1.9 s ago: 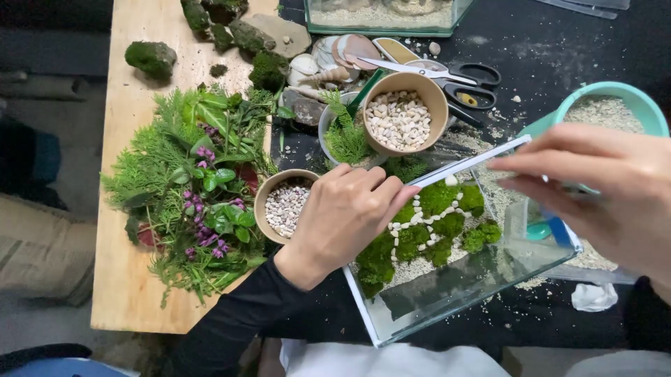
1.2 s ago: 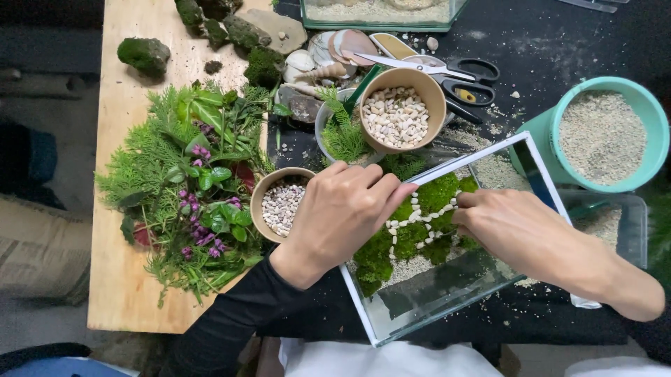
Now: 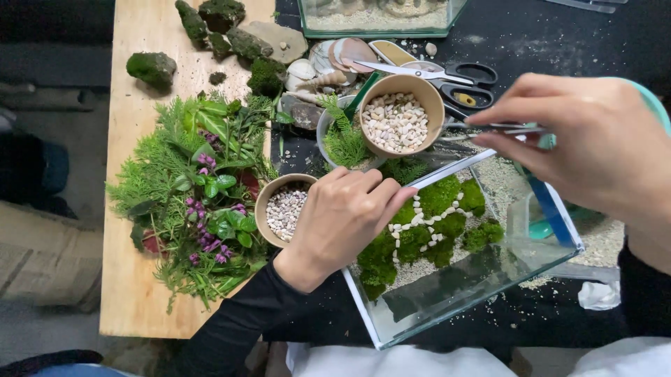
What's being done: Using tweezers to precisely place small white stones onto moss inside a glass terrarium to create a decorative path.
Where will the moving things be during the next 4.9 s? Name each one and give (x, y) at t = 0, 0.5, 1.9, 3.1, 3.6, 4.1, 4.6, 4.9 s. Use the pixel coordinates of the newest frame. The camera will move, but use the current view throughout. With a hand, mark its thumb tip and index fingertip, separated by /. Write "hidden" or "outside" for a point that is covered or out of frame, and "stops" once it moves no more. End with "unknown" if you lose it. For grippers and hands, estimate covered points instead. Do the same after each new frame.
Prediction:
metal tweezers: (501, 129) (423, 102) (482, 230) hidden (465, 224) (505, 210) (567, 250) (585, 256)
right hand: (476, 144)/(471, 124) (427, 106)/(429, 104) (507, 241)/(493, 229) (471, 228)/(473, 230) (472, 225)/(482, 228) (520, 227)/(501, 203) (570, 253)/(577, 239) (604, 261)/(590, 243)

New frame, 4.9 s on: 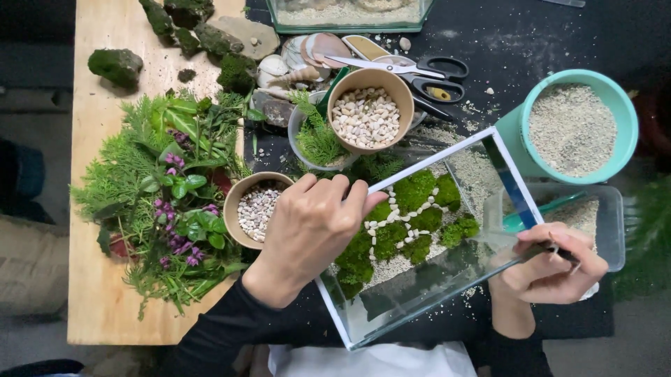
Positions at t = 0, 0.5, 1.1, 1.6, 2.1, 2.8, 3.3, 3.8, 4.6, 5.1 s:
metal tweezers: (551, 249) (576, 236) (547, 208) (461, 134) (384, 104) (386, 114) (383, 117) (384, 114) (376, 112) (490, 188)
left hand: (381, 194)/(349, 210) (385, 202)/(350, 227) (389, 210)/(348, 229) (392, 203)/(379, 175) (391, 202)/(373, 183) (393, 202)/(374, 187) (393, 202)/(370, 198) (393, 202)/(369, 199) (394, 201)/(370, 199) (391, 201)/(373, 189)
right hand: (569, 254)/(557, 236) (567, 232)/(562, 220) (558, 216)/(549, 199) (448, 150)/(446, 124) (381, 104)/(402, 116) (368, 118)/(377, 114) (367, 120)/(375, 116) (368, 119)/(377, 114) (371, 117)/(379, 113) (487, 199)/(478, 179)

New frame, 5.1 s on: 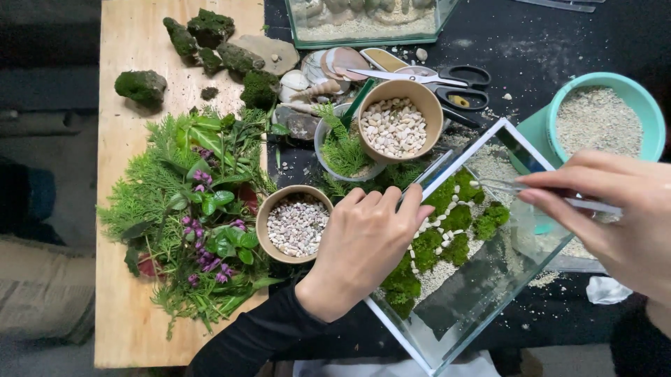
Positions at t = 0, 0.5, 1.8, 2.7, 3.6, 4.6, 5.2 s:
metal tweezers: (529, 191) hidden (510, 188) (429, 121) (506, 192) (441, 199) (499, 139)
right hand: (527, 202)/(516, 182) (482, 190)/(474, 185) (514, 201)/(503, 174) (424, 128)/(426, 122) (506, 208)/(504, 191) (443, 211)/(448, 208) (484, 156)/(482, 133)

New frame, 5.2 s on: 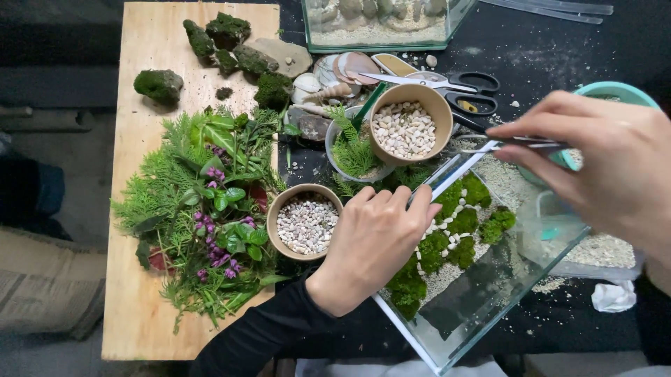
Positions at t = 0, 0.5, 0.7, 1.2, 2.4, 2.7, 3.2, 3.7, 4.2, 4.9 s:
metal tweezers: (508, 142) (435, 122) (434, 122) (456, 121) hidden hidden hidden hidden (494, 123) (415, 100)
right hand: (494, 159)/(492, 136) (439, 124)/(443, 132) (431, 128)/(433, 124) (443, 132)/(444, 118) (462, 228)/(442, 231) (453, 233)/(439, 232) (448, 230)/(437, 236) (438, 254)/(434, 242) (476, 137)/(471, 118) (413, 107)/(414, 97)

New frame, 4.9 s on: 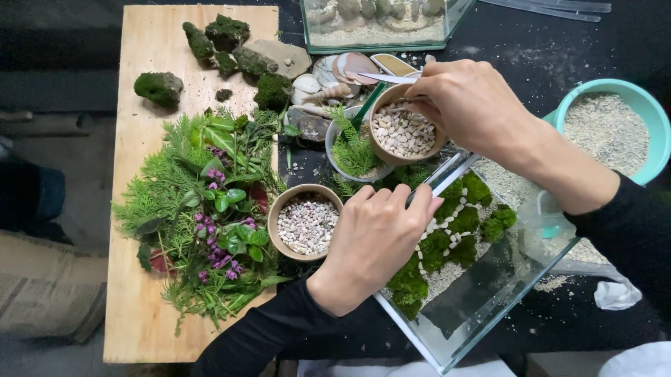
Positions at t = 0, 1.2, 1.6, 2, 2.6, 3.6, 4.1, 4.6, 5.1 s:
metal tweezers: (413, 99) (551, 192) (483, 214) hidden hidden hidden hidden (458, 208) (488, 126)
small white stone: hidden (503, 189) (452, 213) hidden hidden hidden hidden hidden hidden
right hand: (412, 107)/(412, 96) (564, 216)/(547, 181) (492, 230)/(486, 209) (472, 200)/(470, 204) (462, 212)/(459, 207) (457, 213)/(463, 211) (445, 212)/(463, 211) (460, 217)/(458, 205) (478, 135)/(478, 121)

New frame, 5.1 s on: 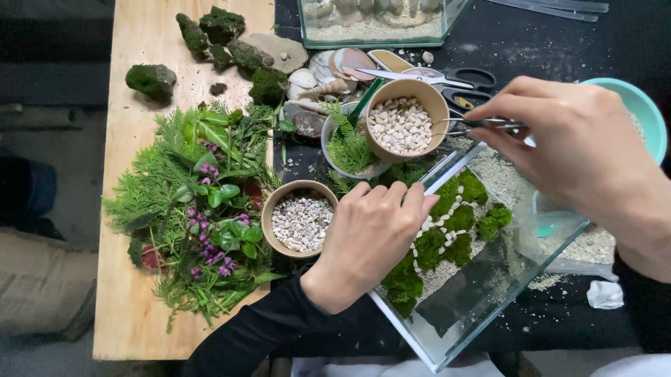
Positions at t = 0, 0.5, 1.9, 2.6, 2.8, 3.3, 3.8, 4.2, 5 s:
metal tweezers: (484, 124) (430, 114) hidden hidden hidden hidden hidden hidden (496, 138)
right hand: (474, 132)/(474, 119) (440, 114)/(437, 107) (480, 207)/(454, 192) (472, 207)/(452, 197) (477, 206)/(455, 197) (474, 210)/(455, 199) (470, 209)/(457, 197) (470, 210)/(456, 195) (517, 154)/(498, 126)

